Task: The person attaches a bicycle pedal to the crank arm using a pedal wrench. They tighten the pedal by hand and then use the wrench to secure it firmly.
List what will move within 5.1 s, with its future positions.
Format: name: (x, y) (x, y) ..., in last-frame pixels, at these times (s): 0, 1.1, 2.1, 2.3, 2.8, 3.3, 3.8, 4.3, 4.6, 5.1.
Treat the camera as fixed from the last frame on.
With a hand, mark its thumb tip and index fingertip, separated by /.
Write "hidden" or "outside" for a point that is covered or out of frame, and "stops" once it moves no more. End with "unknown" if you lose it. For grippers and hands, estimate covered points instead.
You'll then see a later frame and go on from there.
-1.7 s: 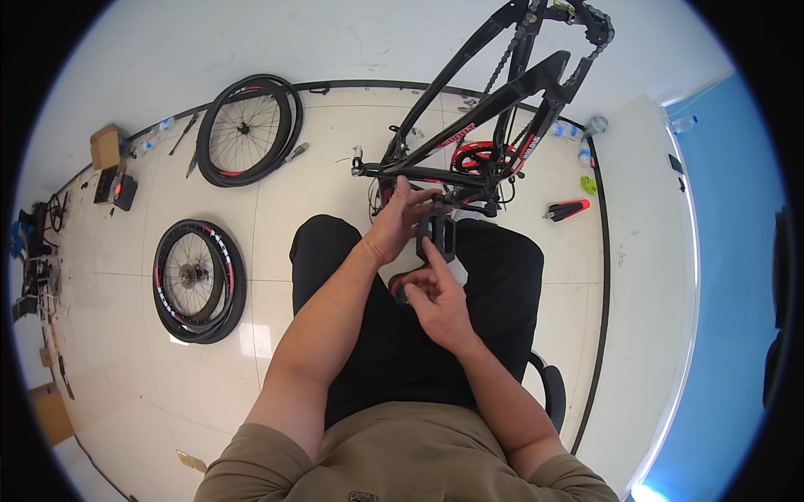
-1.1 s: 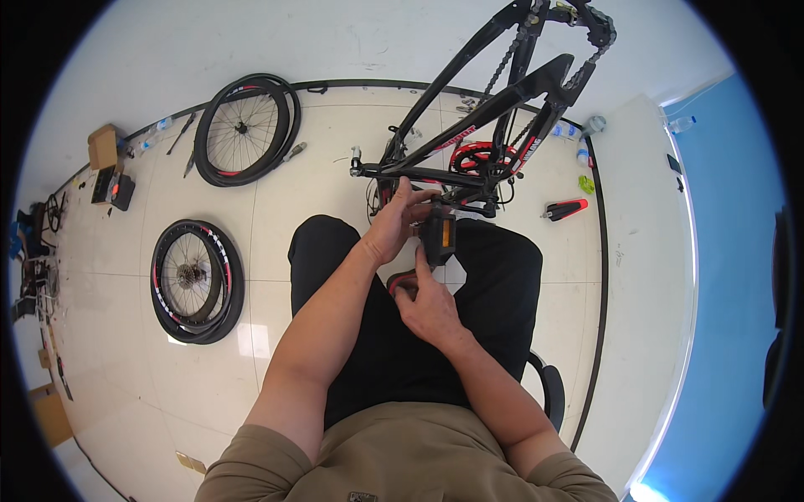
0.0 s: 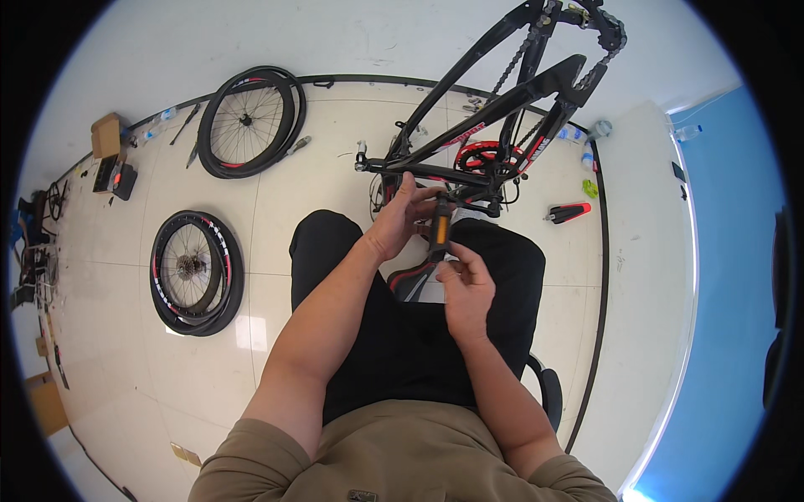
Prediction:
left hand: (406, 171)/(447, 191) (411, 171)/(447, 191) (416, 174)/(447, 184) (417, 174)/(438, 175) stops
right hand: (442, 264)/(450, 245) (434, 266)/(449, 242) (432, 251)/(436, 241) (428, 252)/(434, 242) (445, 259)/(441, 248) (449, 234)/(422, 230) (453, 206)/(431, 200) stops

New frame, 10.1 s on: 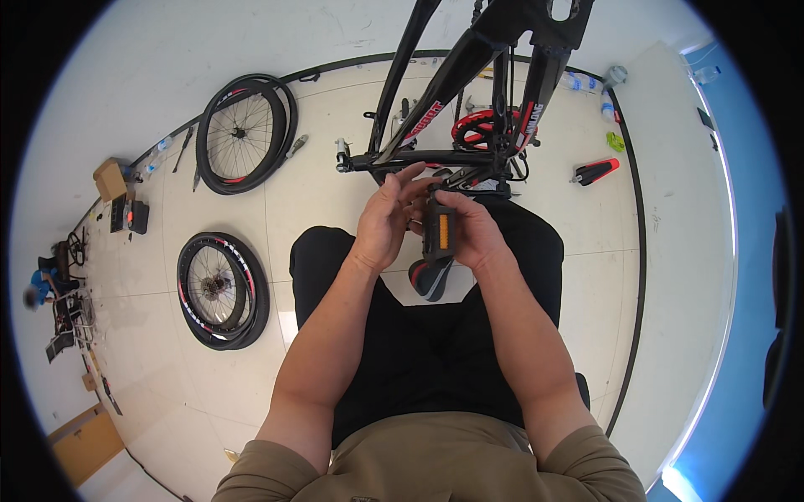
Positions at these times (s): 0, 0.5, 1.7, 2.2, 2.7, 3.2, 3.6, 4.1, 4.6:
black bicycle pedal with orange reflectors: (438, 231) (435, 234) (435, 232) (442, 226) (449, 224) (442, 222) (435, 224) (410, 226) (408, 227)
left hand: (386, 168)/(426, 166) (386, 168)/(425, 165) (391, 169)/(427, 165) (403, 167)/(434, 163) (406, 167)/(435, 162) (432, 189)/(431, 167) (425, 193)/(425, 169) (404, 194)/(408, 171) (402, 191)/(429, 196)
right hand: (444, 189)/(427, 193) (446, 190)/(430, 192) (444, 189)/(434, 195) (449, 190)/(434, 191) (474, 203)/(467, 193) (508, 196)/(502, 183) (478, 196)/(471, 181) (462, 174)/(451, 182) (449, 174)/(439, 184)

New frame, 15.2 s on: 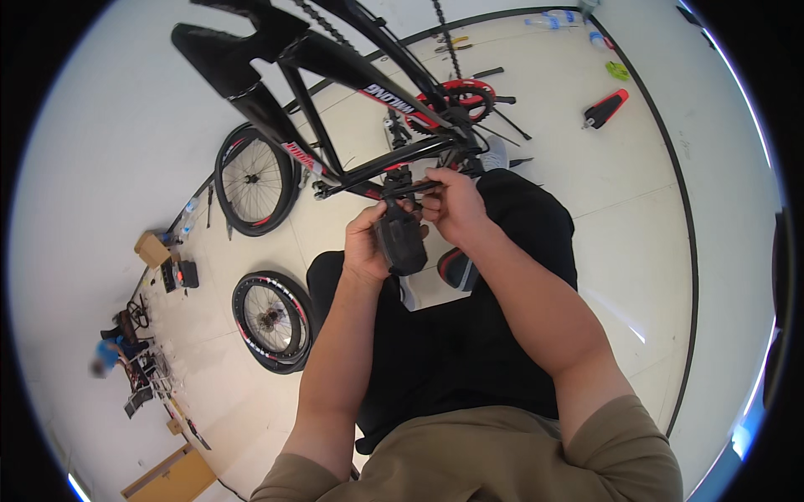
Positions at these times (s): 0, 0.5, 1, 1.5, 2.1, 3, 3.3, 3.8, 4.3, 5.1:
left hand: (380, 203)/(400, 201) (383, 201)/(401, 203) (380, 200)/(405, 202) (376, 200)/(403, 203) (392, 208)/(401, 203) (383, 203)/(389, 177) (388, 204)/(393, 178) (388, 201)/(394, 179) (389, 202)/(397, 178) (388, 201)/(387, 174)

